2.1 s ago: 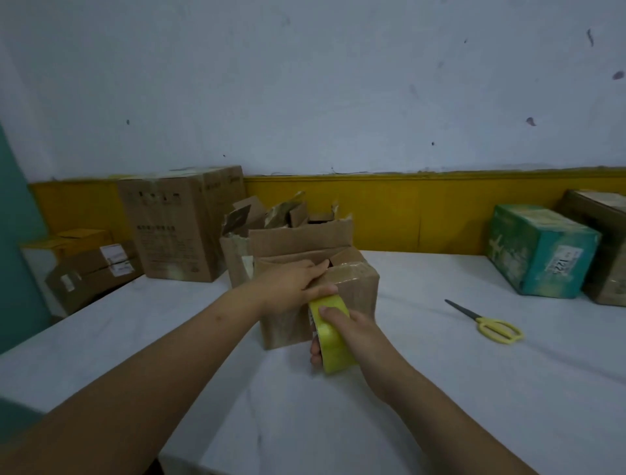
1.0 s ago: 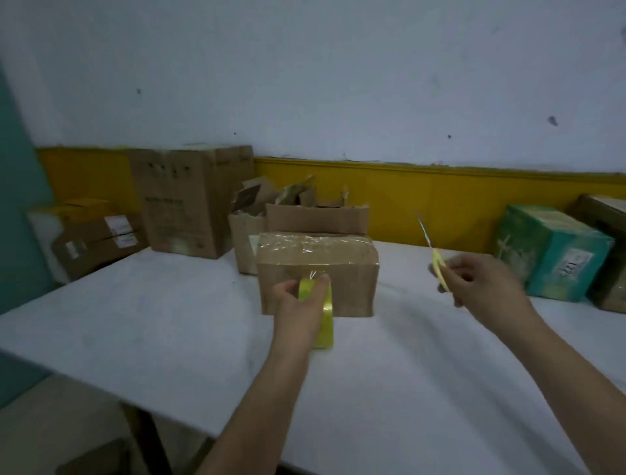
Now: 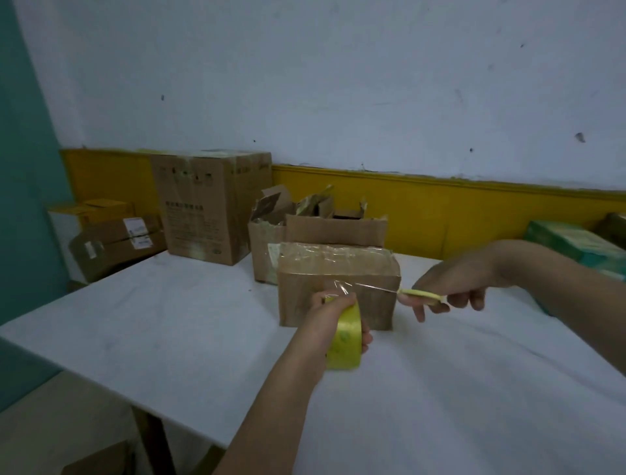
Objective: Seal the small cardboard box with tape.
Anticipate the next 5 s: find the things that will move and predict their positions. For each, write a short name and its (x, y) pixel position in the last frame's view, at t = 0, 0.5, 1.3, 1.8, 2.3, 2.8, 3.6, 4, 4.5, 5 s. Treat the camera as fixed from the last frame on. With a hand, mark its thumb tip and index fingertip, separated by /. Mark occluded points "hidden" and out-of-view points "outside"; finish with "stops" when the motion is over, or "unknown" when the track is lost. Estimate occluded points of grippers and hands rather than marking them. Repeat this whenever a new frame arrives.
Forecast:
yellow roll of packing tape: (343, 334) (345, 334) (342, 338) (320, 346) (282, 353) (218, 378) (165, 409) (168, 389) (177, 382) (184, 381)
yellow-handled scissors: (403, 292) (377, 293) (369, 299) (373, 312) (371, 351) stops
left hand: (357, 296)/(345, 296) (358, 296)/(343, 299) (359, 297)/(346, 303) (334, 307)/(324, 302) (286, 315)/(291, 307) (228, 346)/(233, 315) (184, 382)/(173, 306) (188, 370)/(168, 299) (197, 382)/(176, 299) (204, 389)/(193, 304)
right hand: (397, 297)/(420, 321) (378, 301)/(396, 311) (368, 305)/(376, 312) (382, 321)/(379, 323) (270, 308)/(278, 312) (221, 319)/(226, 329) (205, 331)/(199, 339) (193, 356)/(185, 340) (191, 352)/(188, 335) (204, 343)/(197, 353)

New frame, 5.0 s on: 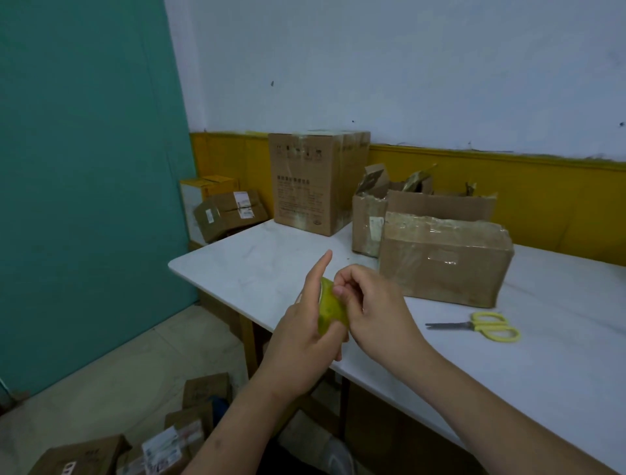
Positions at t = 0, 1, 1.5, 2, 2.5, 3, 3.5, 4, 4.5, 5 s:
small brown cardboard box: (444, 254) (444, 254) (444, 254) (444, 254) (444, 254) (441, 253) (438, 261) (442, 261) (438, 266) (438, 269)
yellow roll of packing tape: (330, 308) (326, 364) (302, 449) (327, 415) (332, 400) stops
left hand: (341, 318)/(335, 250) (343, 305)/(351, 317) (331, 380)/(334, 384) (328, 341)/(283, 315) (341, 322)/(306, 284) (436, 222)/(435, 207) (451, 248)/(444, 236) (462, 222)/(461, 209) (460, 229)/(468, 223) (461, 228)/(469, 224)
right hand: (335, 286)/(333, 291) (327, 271)/(332, 283) (321, 349)/(327, 348) (342, 344)/(343, 344) (368, 299)/(371, 316) (495, 219)/(496, 226) (487, 206)/(489, 202) (492, 217)/(486, 226) (497, 228)/(496, 240) (505, 230)/(501, 249)

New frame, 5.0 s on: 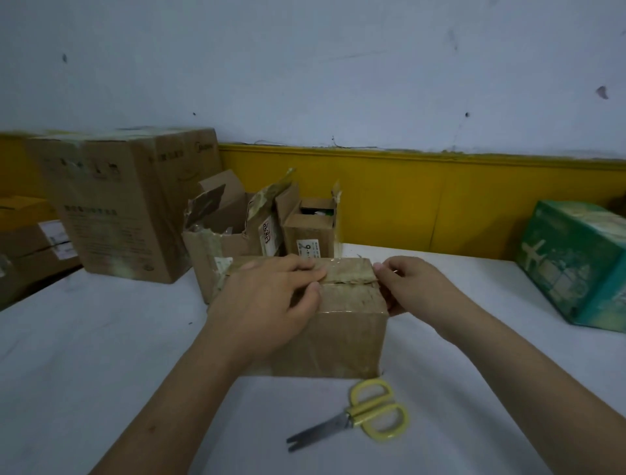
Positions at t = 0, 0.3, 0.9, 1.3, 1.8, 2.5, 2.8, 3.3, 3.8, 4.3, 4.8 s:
small brown cardboard box: (308, 318) (307, 318) (298, 329) (305, 323) (305, 323) (305, 323) (305, 323) (305, 323) (300, 311) (305, 311) (308, 314)
yellow roll of packing tape: outside outside outside outside outside outside outside (253, 261) (333, 240) (303, 245) (308, 243)
left hand: (317, 278)/(332, 262) (316, 278)/(330, 264) (237, 274)/(260, 251) outside outside outside outside (270, 284)/(283, 175) (326, 211)/(324, 244) (293, 224)/(305, 204) (297, 224)/(305, 226)
right hand: (375, 260)/(375, 285) (383, 273)/(377, 287) (271, 307)/(288, 330) outside outside outside outside (317, 223)/(318, 188) (378, 247)/(376, 233) (390, 272)/(387, 255) (386, 302)/(384, 284)

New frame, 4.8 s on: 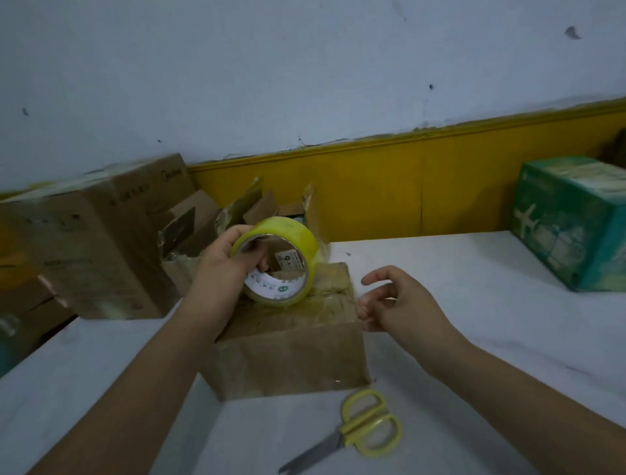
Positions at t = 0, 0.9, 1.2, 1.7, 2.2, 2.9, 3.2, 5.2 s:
small brown cardboard box: (286, 336) (288, 338) (294, 333) (297, 332) (426, 296) (436, 265) stops
yellow roll of packing tape: (275, 261) (259, 269) (151, 287) (164, 354) (349, 345) (401, 307) (401, 307) (413, 324)
yellow-handled scissors: (347, 433) (347, 433) (347, 433) (347, 433) (347, 433) (347, 433) (344, 436) (523, 265)
left hand: (262, 243)/(268, 245) (251, 235)/(263, 210) (160, 256)/(208, 209) (162, 316)/(201, 268) (343, 295)/(333, 272) (387, 278)/(351, 249) (326, 357)/(335, 351) (423, 283)/(443, 314)
right hand: (369, 306)/(365, 287) (325, 255)/(324, 258) (325, 258)/(321, 247) (320, 254)/(315, 246) (406, 221)/(407, 180) (375, 233)/(368, 187) (359, 427)/(337, 391) (526, 275)/(513, 289)

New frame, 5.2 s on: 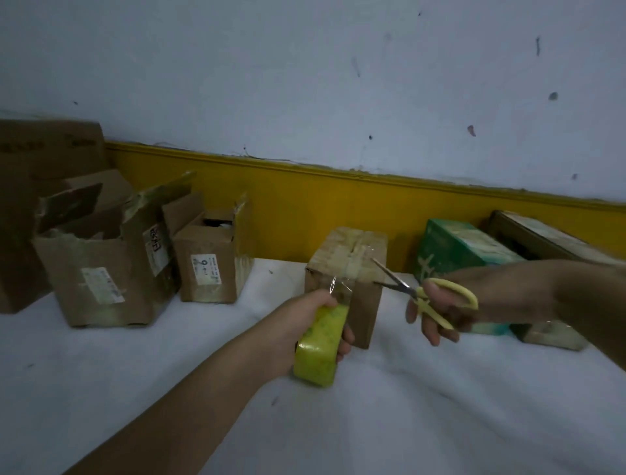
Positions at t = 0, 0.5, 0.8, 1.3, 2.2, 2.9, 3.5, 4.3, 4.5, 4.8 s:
yellow roll of packing tape: (322, 343) (321, 344) (318, 347) (281, 347) outside outside outside hidden hidden hidden
yellow-handled scissors: (421, 295) (370, 301) (373, 305) (373, 367) (352, 373) stops
left hand: (337, 304)/(350, 335) (334, 302)/(346, 322) (336, 302)/(344, 312) (292, 309)/(306, 302) outside/(8, 393) outside outside (347, 252)/(350, 240) (350, 281)/(360, 259) (353, 269)/(360, 253)
right hand: (422, 301)/(410, 318) (360, 302)/(372, 331) (368, 317)/(363, 322) (372, 363)/(378, 360) outside outside outside (379, 238)/(373, 235) (370, 255)/(347, 251) (361, 263)/(371, 234)

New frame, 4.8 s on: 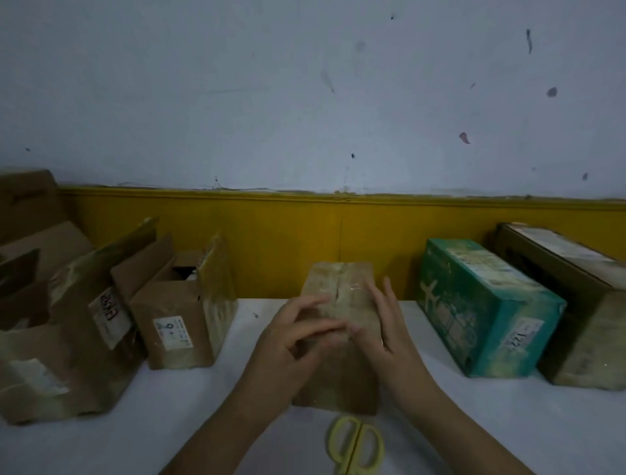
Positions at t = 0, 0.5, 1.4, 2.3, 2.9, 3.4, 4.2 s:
small brown cardboard box: (339, 335) (353, 309) (362, 324) (341, 309) (344, 317) (290, 350) (199, 442)
left hand: (339, 330)/(347, 306) (338, 327)/(310, 270) (351, 335)/(318, 275) (294, 303)/(287, 270) (327, 301)/(301, 258) (242, 323)/(269, 285) unknown
right hand: (349, 320)/(360, 276) (354, 293)/(379, 257) (399, 244)/(397, 259) (349, 275)/(358, 226) (353, 294)/(361, 259) (332, 296)/(305, 292) unknown

